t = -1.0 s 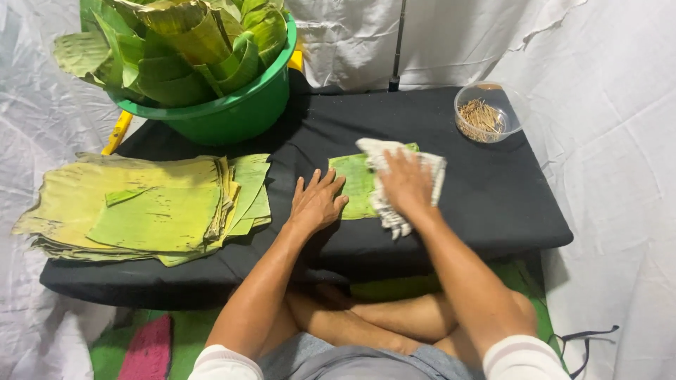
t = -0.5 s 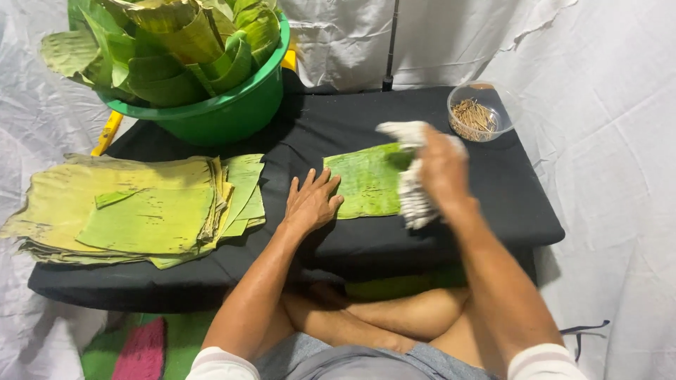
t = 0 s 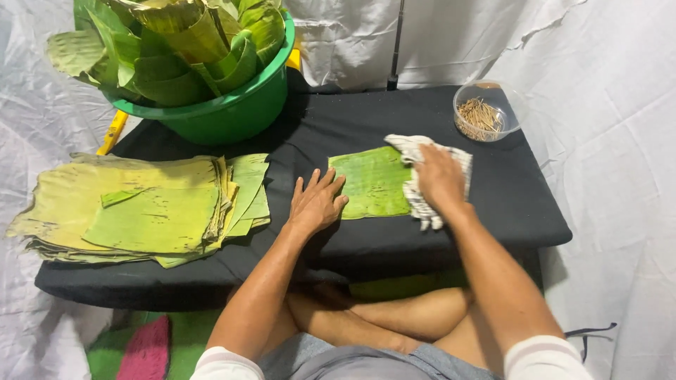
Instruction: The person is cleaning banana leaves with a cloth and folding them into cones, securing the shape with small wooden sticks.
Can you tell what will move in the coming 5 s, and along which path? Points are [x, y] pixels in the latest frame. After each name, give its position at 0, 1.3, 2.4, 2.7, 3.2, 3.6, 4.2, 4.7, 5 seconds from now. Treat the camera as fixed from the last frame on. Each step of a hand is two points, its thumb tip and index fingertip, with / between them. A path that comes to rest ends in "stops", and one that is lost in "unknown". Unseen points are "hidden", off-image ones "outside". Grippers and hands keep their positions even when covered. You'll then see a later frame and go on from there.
white checkered cloth: [433, 177] [493, 185] [389, 188] [381, 187] [509, 189] [501, 190] stops
small rectangular banana leaf piece: [376, 183] [382, 154] [368, 184] [381, 180] [380, 183] [378, 183] [375, 188] [377, 192] [380, 192]
left hand: [344, 197]/[340, 178] [341, 141]/[349, 132] [347, 211]/[337, 179] [347, 211]/[335, 179] [347, 213]/[336, 181] [363, 207]/[361, 184] [361, 169]/[359, 161] [366, 170]/[379, 159] [364, 169]/[374, 163]
right hand: [419, 168]/[421, 148] [431, 136]/[425, 129] [384, 168]/[385, 144] [357, 179]/[352, 161] [472, 161]/[470, 144] [411, 174]/[418, 153] [404, 182]/[398, 186] [398, 188]/[398, 195] [430, 191]/[434, 180]

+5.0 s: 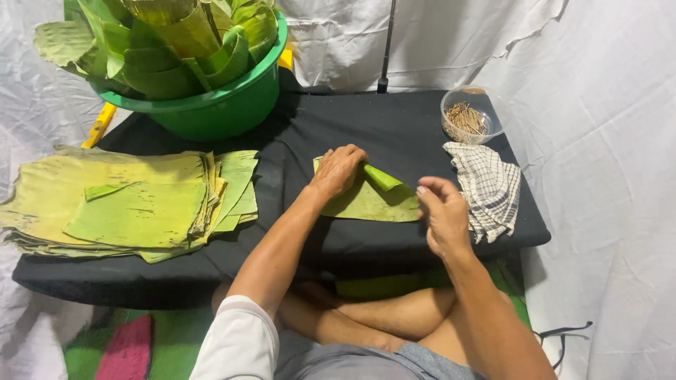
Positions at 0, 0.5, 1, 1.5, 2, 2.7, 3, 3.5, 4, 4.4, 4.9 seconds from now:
small rectangular banana leaf piece: [370, 192] [363, 191] [364, 191] [366, 190] [371, 201] [388, 192] [388, 192] [392, 194] [388, 196] [381, 174] [376, 199]
left hand: [354, 169]/[364, 164] [353, 166]/[360, 163] [348, 162]/[357, 157] [339, 171]/[358, 164] [340, 186]/[355, 176] [349, 177]/[357, 168] [348, 182]/[355, 170] [353, 192]/[359, 175] [374, 194]/[384, 182] [366, 178]/[368, 162] [363, 187]/[375, 179]
right hand: [418, 190]/[421, 180] [392, 183]/[391, 185] [396, 181]/[396, 183] [384, 187]/[389, 181] [397, 194]/[402, 201] [425, 203]/[412, 201] [443, 183]/[414, 176] [407, 194]/[413, 178] [416, 178]/[411, 166] [392, 186]/[407, 169] [390, 215]/[393, 197]

